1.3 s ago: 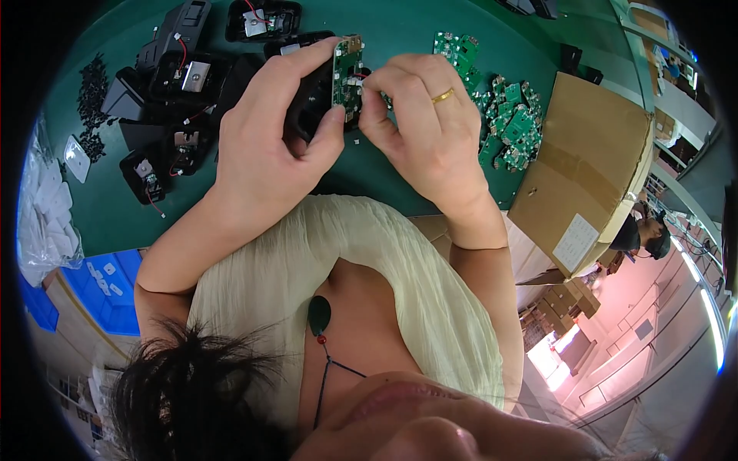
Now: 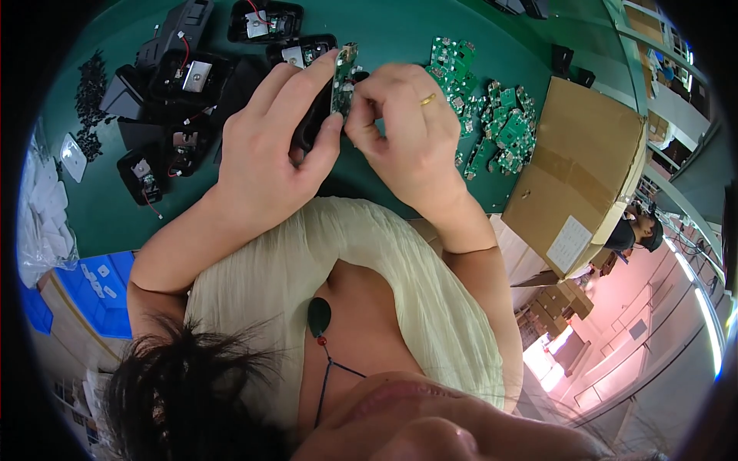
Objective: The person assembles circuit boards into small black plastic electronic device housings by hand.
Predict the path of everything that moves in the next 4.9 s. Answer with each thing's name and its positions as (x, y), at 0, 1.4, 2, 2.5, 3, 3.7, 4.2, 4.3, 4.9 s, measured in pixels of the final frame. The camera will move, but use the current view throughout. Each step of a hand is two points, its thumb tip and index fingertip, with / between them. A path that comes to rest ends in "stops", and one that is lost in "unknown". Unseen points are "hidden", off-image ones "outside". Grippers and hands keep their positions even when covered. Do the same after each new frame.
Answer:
green circuit board: (344, 81) (318, 143) (341, 111) (322, 110) outside hidden hidden hidden hidden
black plastic housing: (316, 113) (331, 93) (343, 108) (324, 110) outside hidden hidden hidden hidden
black plastic housing: hidden hidden hidden hidden hidden outside (336, 30) (312, 25) (313, 92)
left hand: (328, 116)/(345, 53) (318, 103)/(327, 67) (298, 105)/(332, 59) (318, 122)/(320, 66) outside unknown
right hand: (367, 90)/(371, 87) (330, 158)/(342, 135) (356, 117)/(359, 117) (342, 132)/(378, 73) (350, 18)/outside outside (402, 84)/(403, 61) (438, 81)/(440, 67) (427, 93)/(442, 74)

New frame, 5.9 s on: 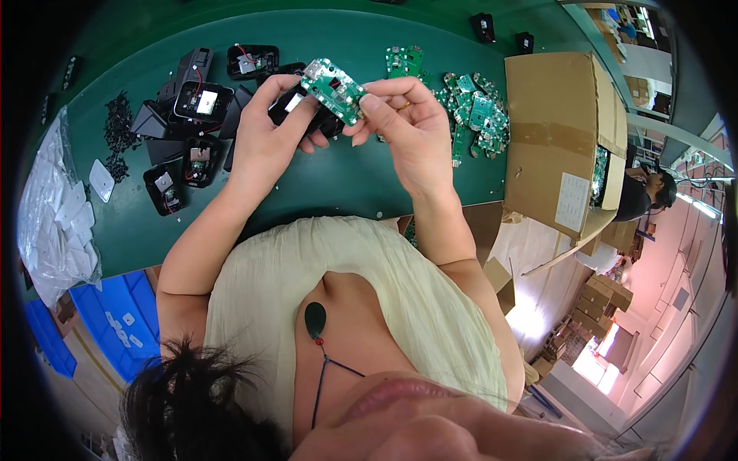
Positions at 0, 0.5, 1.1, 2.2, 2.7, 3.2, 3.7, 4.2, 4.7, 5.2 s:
black plastic housing: (300, 104) (305, 108) (294, 98) (266, 80) (262, 81) (263, 81) (273, 80) (280, 86) (278, 72) (284, 72)
green circuit board: (334, 91) (326, 97) (321, 93) (300, 78) (299, 66) (300, 65) (300, 57) (292, 60) (292, 69) (293, 72)
left hand: (315, 96)/(314, 85) (325, 99)/(324, 84) (313, 87)/(302, 74) (287, 72)/(283, 59) (292, 70)/(279, 53) (291, 68)/(280, 52) (293, 68)/(286, 43) (297, 73)/(286, 43) (282, 76)/(264, 40) (280, 85)/(283, 46)
right hand: (368, 99)/(368, 87) (355, 95)/(362, 81) (337, 71)/(336, 64) (326, 78)/(327, 64) (327, 78)/(321, 66) (329, 75)/(325, 65) (325, 72)/(326, 64) (315, 82)/(316, 68) (306, 81)/(308, 38) (310, 96)/(313, 58)

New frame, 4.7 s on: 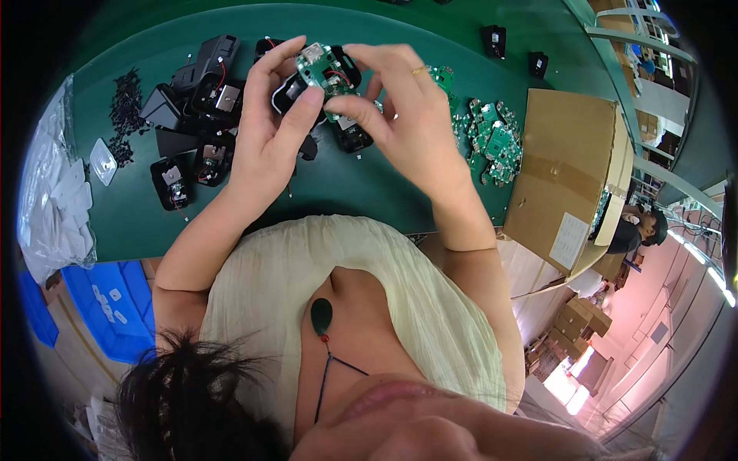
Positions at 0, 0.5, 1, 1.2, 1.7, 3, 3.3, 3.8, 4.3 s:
black plastic housing: (314, 83) (318, 82) (317, 79) (324, 82) (331, 83) (330, 46) outside outside outside
green circuit board: (326, 78) (327, 82) (315, 98) (321, 111) (331, 86) (335, 39) outside outside outside
left hand: (319, 89)/(301, 42) (313, 96)/(320, 50) (311, 81)/(318, 61) (317, 89)/(319, 59) (300, 80)/(316, 53) (333, 32)/(328, 2) outside outside (333, 1)/outside
right hand: (341, 96)/(352, 51) (340, 109)/(352, 72) (326, 133)/(330, 102) (339, 116)/(335, 98) (354, 106)/(346, 83) (337, 62)/outside outside outside (441, 9)/outside

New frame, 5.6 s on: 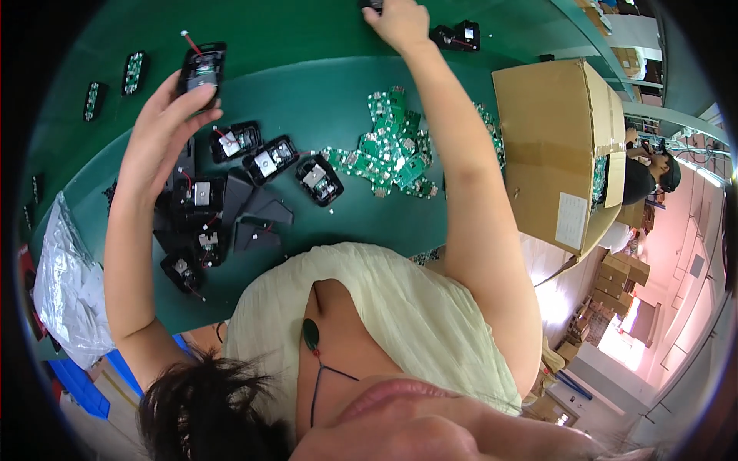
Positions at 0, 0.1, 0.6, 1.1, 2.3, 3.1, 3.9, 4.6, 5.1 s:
black plastic housing: (202, 76) (180, 104) (269, 216) (286, 246) (276, 204) (274, 210) (261, 188) (244, 186) (248, 194)
green circuit board: hidden hidden (382, 110) (364, 126) (323, 168) (306, 171) (298, 165) (284, 161) (285, 164)
black plastic housing: (372, 5) (399, 14) stops
left hand: (206, 81)/(216, 70) (182, 105)/(199, 92) (270, 198)/(264, 148) (279, 197)/(288, 171) (288, 171)/(288, 148) (300, 181)/(292, 150) (288, 168)/(279, 144) (277, 170)/(266, 145) (282, 174)/(267, 143)
right hand: (375, 11)/outside (404, 14)/outside (379, 112)/(390, 91) (384, 126)/(387, 118) (352, 176)/(339, 160) (330, 170)/(337, 149) (307, 156)/(312, 147) (304, 151)/(305, 146) (312, 146)/(304, 146)

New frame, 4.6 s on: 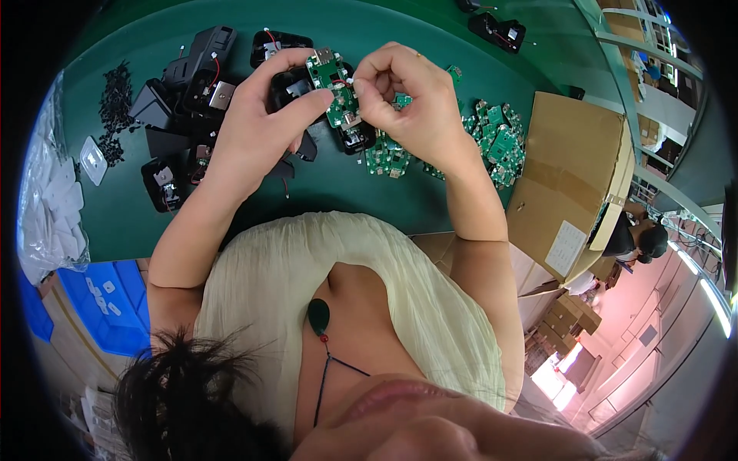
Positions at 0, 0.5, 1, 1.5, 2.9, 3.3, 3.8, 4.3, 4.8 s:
black plastic housing: (295, 92) (301, 101) (295, 94) (300, 97) (303, 80) (303, 81) (310, 82) (311, 88) (311, 92)
green circuit board: (333, 89) (336, 91) (332, 86) (334, 84) (342, 84) stops
left hand: (325, 95)/(317, 66) (328, 101)/(326, 62) (324, 98)/(321, 64) (325, 97)/(322, 58) (330, 82)/(330, 63) (332, 79)/(331, 66) (338, 84)/(336, 62) (339, 90)/(335, 71) (337, 94)/(338, 68)
right hand: (359, 86)/(365, 81) (371, 84)/(371, 79) (366, 95)/(365, 85) (363, 95)/(361, 84) (364, 82)/(364, 73) (375, 79)/(379, 73) (371, 86)/(377, 80) (364, 95)/(369, 86) (371, 91)/(371, 86)

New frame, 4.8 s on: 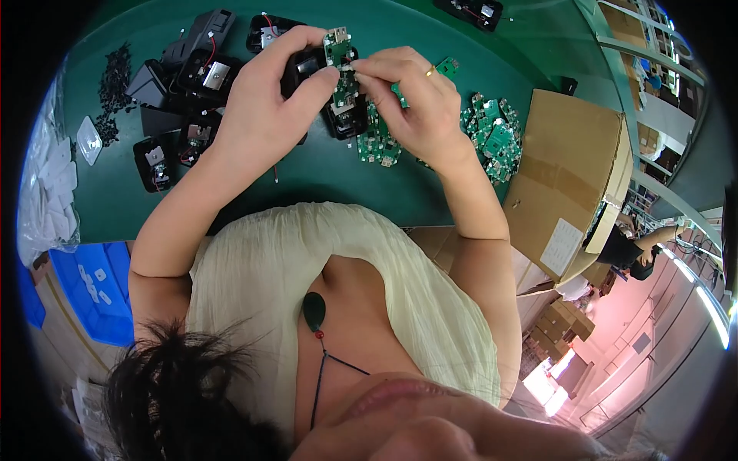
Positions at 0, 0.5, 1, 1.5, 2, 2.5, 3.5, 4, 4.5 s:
black plastic housing: (304, 71) (308, 73) (306, 75) (296, 71) (302, 78) (301, 86) (302, 80) (299, 87) (285, 60)
green circuit board: (341, 66) (346, 73) (341, 75) (336, 70) (343, 82) (342, 87) (330, 65) (345, 65) (352, 88)
left hand: (331, 74)/(334, 50) (339, 76)/(340, 57) (335, 78)/(338, 59) (327, 72)/(329, 46) (324, 73)/(330, 60) (318, 73)/(330, 61) (320, 75)/(321, 43) (314, 85)/(325, 57) (287, 62)/(303, 26)
right hand: (366, 74)/(365, 67) (366, 80)/(374, 72) (361, 84)/(369, 75) (365, 71)/(366, 65) (369, 80)/(374, 74) (370, 99)/(375, 83) (352, 101)/(372, 39) (345, 95)/(368, 50) (372, 110)/(384, 67)

